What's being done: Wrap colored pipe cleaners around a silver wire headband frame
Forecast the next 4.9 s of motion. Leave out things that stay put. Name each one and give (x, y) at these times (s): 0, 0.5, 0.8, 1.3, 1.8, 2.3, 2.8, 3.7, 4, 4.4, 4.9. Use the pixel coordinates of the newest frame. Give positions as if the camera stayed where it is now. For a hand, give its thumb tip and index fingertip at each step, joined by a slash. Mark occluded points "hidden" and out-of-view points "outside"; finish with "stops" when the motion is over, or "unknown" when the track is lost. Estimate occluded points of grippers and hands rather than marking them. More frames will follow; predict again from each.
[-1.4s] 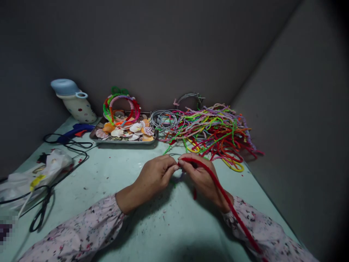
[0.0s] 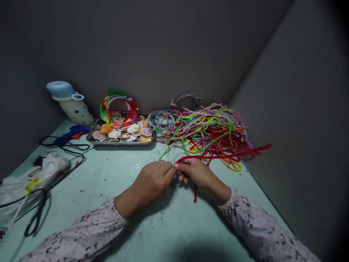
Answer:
red pipe cleaner: (221, 157) (205, 148) (197, 145) (197, 145) (175, 131) (174, 138) (178, 142) (182, 148) (182, 149) (183, 149) (180, 150)
silver wire headband frame: (174, 153) (177, 154) (177, 154) (177, 154) (177, 158) (183, 154) (186, 156) stops
left hand: (174, 174)/(172, 175) (173, 178)/(176, 177) (175, 178)/(177, 176) (174, 178)/(180, 175) (164, 156)/(165, 157) (170, 157)/(169, 161) (171, 160)/(171, 162) (170, 161)/(171, 164) (172, 161)/(173, 166) (175, 161)/(172, 168) (171, 160)/(168, 170)
right hand: (174, 165)/(175, 171) (175, 172)/(177, 176) (176, 174)/(176, 177) (175, 173)/(176, 178) (186, 159)/(185, 153) (175, 167)/(171, 159) (174, 166)/(172, 164) (178, 158)/(176, 160) stops

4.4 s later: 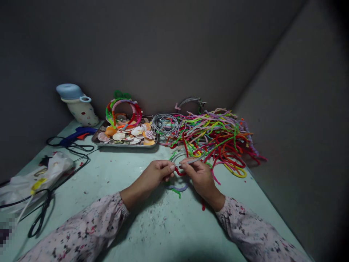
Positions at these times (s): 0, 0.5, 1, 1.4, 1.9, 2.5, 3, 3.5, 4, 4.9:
red pipe cleaner: (188, 154) (185, 155) (182, 156) (182, 156) (176, 175) (201, 203) (199, 203) (199, 201) (202, 195) (235, 189)
silver wire headband frame: (194, 161) (192, 161) (189, 163) (186, 164) (178, 156) (178, 156) (177, 160) (174, 157) (173, 155) (172, 155)
left hand: (180, 166)/(176, 173) (175, 164)/(172, 175) (176, 170)/(169, 177) (176, 169)/(171, 176) (172, 160)/(168, 167) (172, 161)/(169, 170) (176, 166)/(172, 176) (176, 166)/(175, 174) (174, 167)/(178, 173) (175, 173)/(176, 176)
right hand: (183, 164)/(181, 165) (182, 164)/(180, 165) (180, 168)/(178, 169) (181, 168)/(176, 167) (178, 173)/(175, 174) (179, 171)/(172, 166) (178, 173)/(173, 170) (180, 172)/(175, 168) (180, 170)/(176, 169) (179, 168)/(177, 171)

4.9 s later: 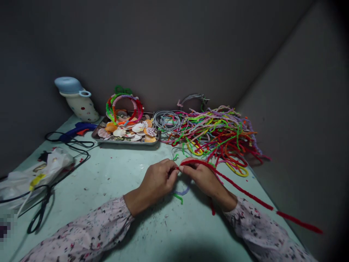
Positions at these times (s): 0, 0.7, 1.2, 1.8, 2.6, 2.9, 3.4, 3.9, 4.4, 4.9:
red pipe cleaner: (240, 189) (233, 165) (219, 155) (206, 140) (200, 149) (200, 149) (199, 150) (179, 165) stops
silver wire headband frame: (174, 153) (175, 154) (176, 154) (174, 151) (174, 152) (173, 152) (174, 152) (173, 151) (179, 154) (183, 153)
left hand: (177, 171)/(178, 174) (177, 173)/(178, 175) (176, 173)/(177, 175) (174, 165)/(176, 168) (175, 168)/(175, 169) (175, 166)/(175, 169) (173, 166)/(177, 165) (172, 162)/(175, 165) (173, 162)/(175, 165) (171, 156)/(171, 159)
right hand: (182, 167)/(179, 169) (181, 168)/(180, 171) (180, 167)/(183, 172) (181, 167)/(176, 165) (182, 166)/(178, 168) (182, 165)/(178, 167) (181, 167)/(177, 166) (185, 164)/(179, 164) (187, 166)/(182, 164) (180, 170)/(178, 159)

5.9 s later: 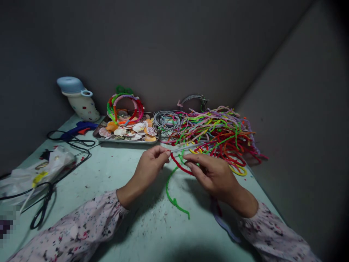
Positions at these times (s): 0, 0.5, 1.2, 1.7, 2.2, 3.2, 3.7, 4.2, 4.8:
red pipe cleaner: (184, 170) (192, 188) (196, 180) (204, 181) (217, 188) (221, 154) (218, 146) (201, 140) (202, 148)
silver wire headband frame: (185, 148) (179, 160) (180, 161) (180, 157) (176, 149) (173, 150) (177, 152) (183, 157) (186, 167)
left hand: (171, 152)/(170, 157) (180, 162)/(179, 168) (180, 164)/(182, 169) (181, 167)/(185, 170) (180, 169)/(183, 170) (179, 171)/(179, 173) (178, 171)/(180, 173) (180, 177)/(183, 176) (178, 180)/(192, 175)
right hand: (191, 166)/(183, 160) (187, 167)/(180, 165) (186, 167)/(180, 163) (186, 165)/(183, 164) (185, 163)/(184, 166) (183, 163)/(187, 171) (183, 165)/(187, 171) (183, 171)/(188, 176) (183, 175)/(185, 178)

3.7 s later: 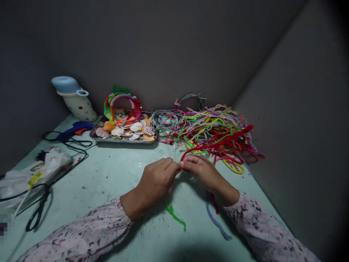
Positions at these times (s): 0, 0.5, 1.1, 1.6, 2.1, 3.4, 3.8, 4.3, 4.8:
red pipe cleaner: (215, 144) (199, 138) (200, 147) (179, 142) (181, 148) (185, 149) (179, 177) (183, 174) (185, 171)
silver wire headband frame: (175, 151) (181, 156) (184, 166) (176, 161) (167, 148) (161, 149) (161, 150) (162, 150) (166, 148)
left hand: (176, 170)/(178, 172) (178, 175)/(182, 175) (176, 179)/(190, 173) (172, 160)/(173, 161) (172, 160)/(174, 166) (175, 164)/(166, 170) (175, 165)/(169, 170) (175, 166)/(172, 169) (177, 168)/(175, 172)
right hand: (181, 164)/(186, 170) (181, 169)/(186, 175) (181, 173)/(183, 176) (180, 165)/(175, 165) (184, 163)/(178, 162) (183, 166)/(176, 163) (181, 170)/(172, 167) (181, 168)/(175, 166) (181, 164)/(177, 166)

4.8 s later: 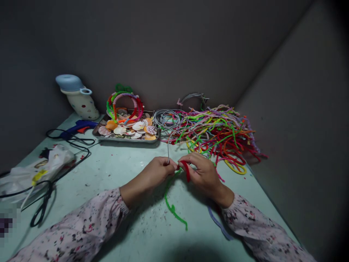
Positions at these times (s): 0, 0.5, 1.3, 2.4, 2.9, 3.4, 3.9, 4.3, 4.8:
red pipe cleaner: (187, 171) (186, 171) (177, 162) (176, 140) (178, 140) (179, 140) (178, 143) (179, 149) (178, 149)
silver wire headband frame: (168, 147) (178, 148) (167, 148) stops
left hand: (179, 167)/(177, 172) (179, 170)/(177, 176) (177, 166)/(174, 172) (175, 165)/(174, 170) (175, 165)/(174, 169) (174, 162)/(178, 162) (173, 158)/(177, 160) (171, 160)/(173, 165) (172, 159)/(174, 166)

